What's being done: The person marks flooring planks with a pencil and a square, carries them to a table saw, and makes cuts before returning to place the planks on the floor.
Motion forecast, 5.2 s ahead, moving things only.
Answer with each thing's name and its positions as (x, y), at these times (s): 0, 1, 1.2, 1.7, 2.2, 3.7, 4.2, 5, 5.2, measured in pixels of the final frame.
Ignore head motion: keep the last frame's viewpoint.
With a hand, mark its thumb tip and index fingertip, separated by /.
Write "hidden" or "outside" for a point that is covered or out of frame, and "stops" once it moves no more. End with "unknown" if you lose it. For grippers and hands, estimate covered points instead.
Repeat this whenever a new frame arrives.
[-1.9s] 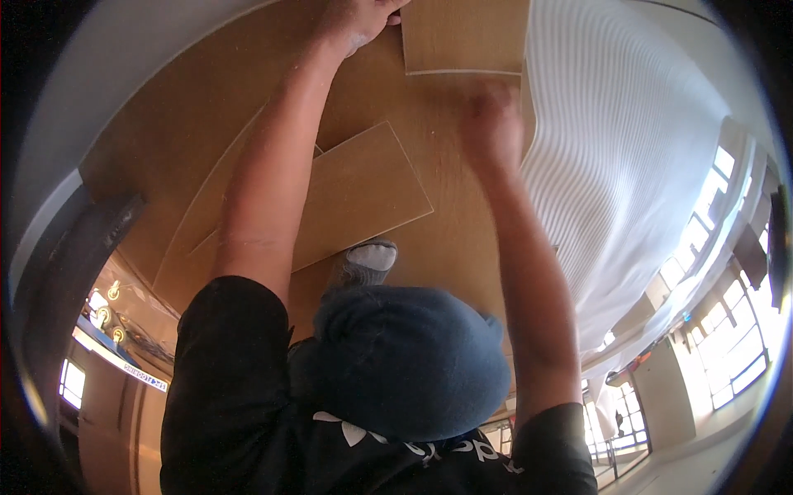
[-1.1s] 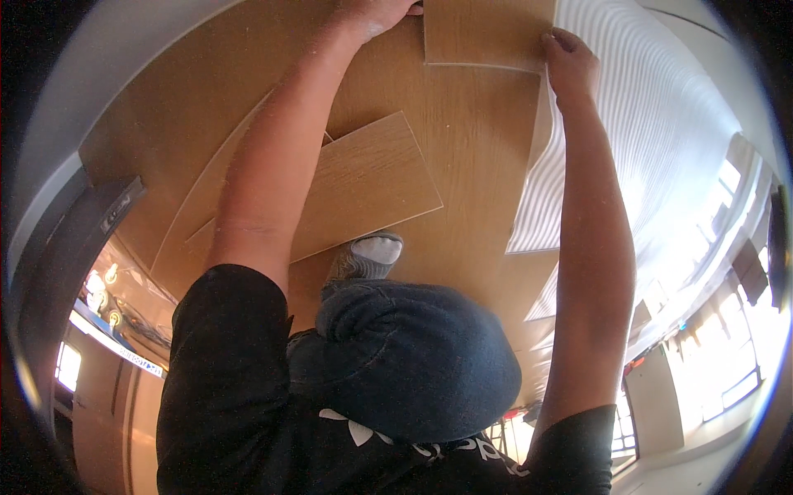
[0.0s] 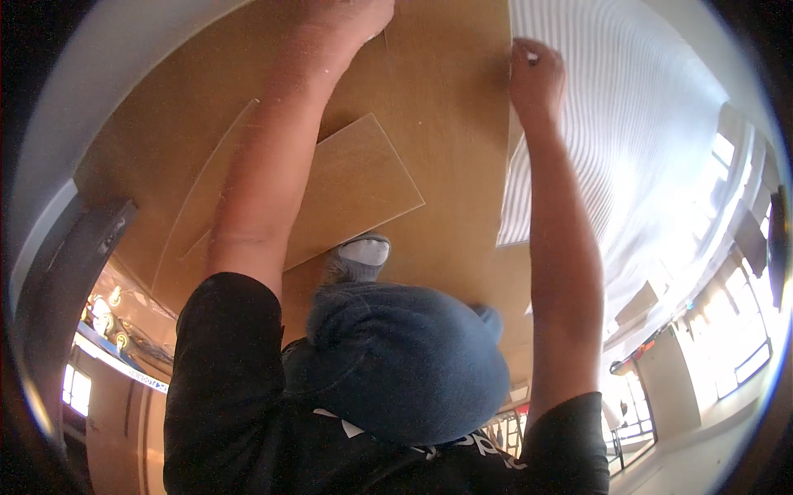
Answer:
short wood-look flooring plank: (449, 30) (453, 40) (458, 44) (452, 41) (440, 30) hidden hidden hidden hidden
left hand: outside outside outside outside outside (326, 47)/(338, 12) (585, 297)/(620, 215) (565, 438)/(584, 427) (555, 431)/(571, 421)
right hand: (512, 50)/(515, 43) (508, 87)/(512, 88) (508, 87)/(510, 86) (509, 87)/(508, 85) (509, 82)/(511, 85) (387, 367)/(385, 364) (404, 367)/(404, 366) (416, 377)/(419, 378) (411, 373)/(411, 372)

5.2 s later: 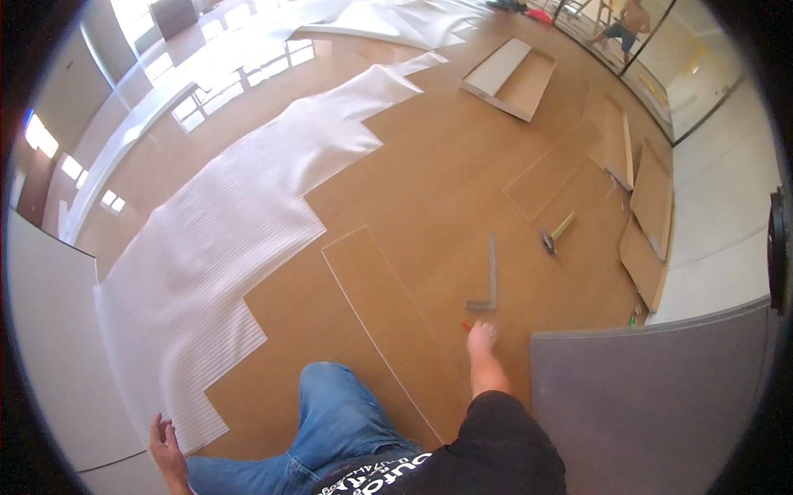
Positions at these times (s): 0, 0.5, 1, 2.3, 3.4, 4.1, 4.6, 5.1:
red carpenter pencil: (468, 327) (423, 330) hidden hidden (327, 376) (327, 376) (327, 376) hidden
right hand: (476, 330)/(479, 325) (432, 334)/(435, 329) (396, 352)/(395, 337) (286, 391)/(283, 383) (429, 476)/(437, 469) unknown

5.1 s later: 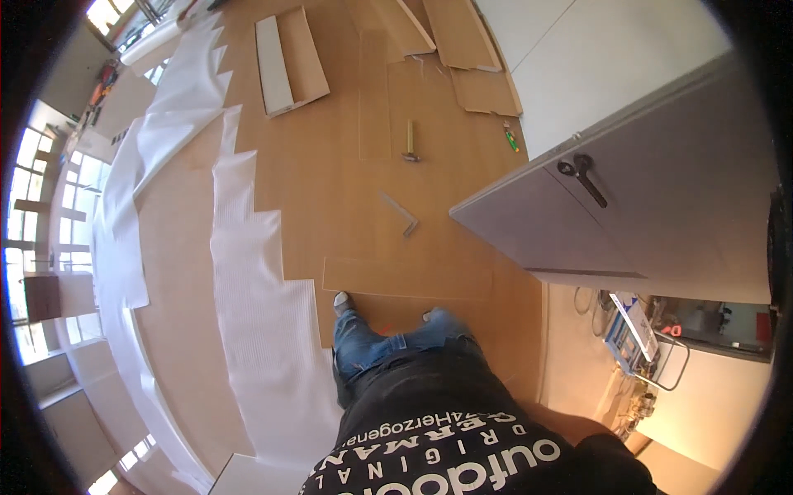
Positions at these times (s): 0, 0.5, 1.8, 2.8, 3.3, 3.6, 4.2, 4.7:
green and yellow utility knife: (511, 137) (511, 137) (511, 137) (511, 137) (511, 137) (485, 134) (498, 114) (301, 89)
left hand: (343, 413)/(346, 415) (256, 327)/(261, 333) (277, 103)/(276, 108) (456, 43)/(457, 47) (466, 57)/(468, 60) (462, 61)/(464, 63) (474, 67)/(472, 70) (491, 92)/(489, 93)
right hand: (501, 418)/(494, 412) (453, 408)/(450, 402) (410, 81)/(414, 90) (518, 125)/(515, 129) (511, 135)/(516, 138) (485, 132)/(490, 138) (500, 100)/(498, 110) (325, 89)/(321, 84)

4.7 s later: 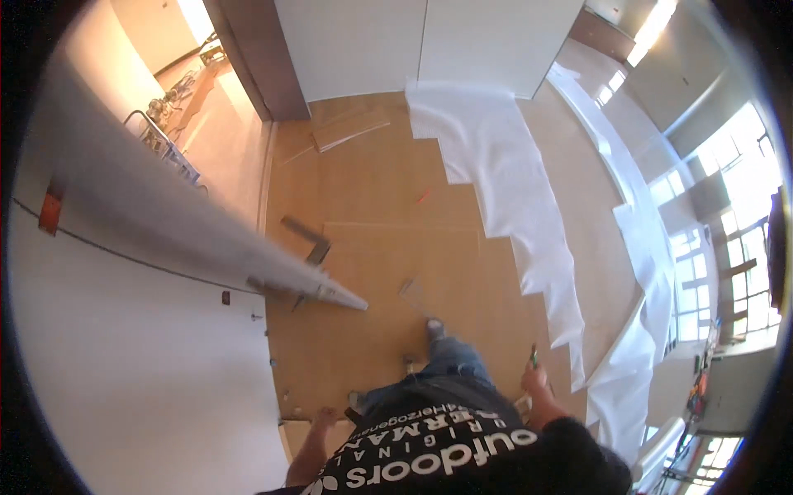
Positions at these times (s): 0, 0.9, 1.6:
green and yellow utility knife: (534, 356) (444, 208) (430, 113)
left hand: (329, 412)/(330, 413) (354, 212)/(355, 216) (383, 93)/(384, 95)
right hand: (516, 358)/(519, 365) (449, 201)/(458, 209) (435, 104)/(438, 109)

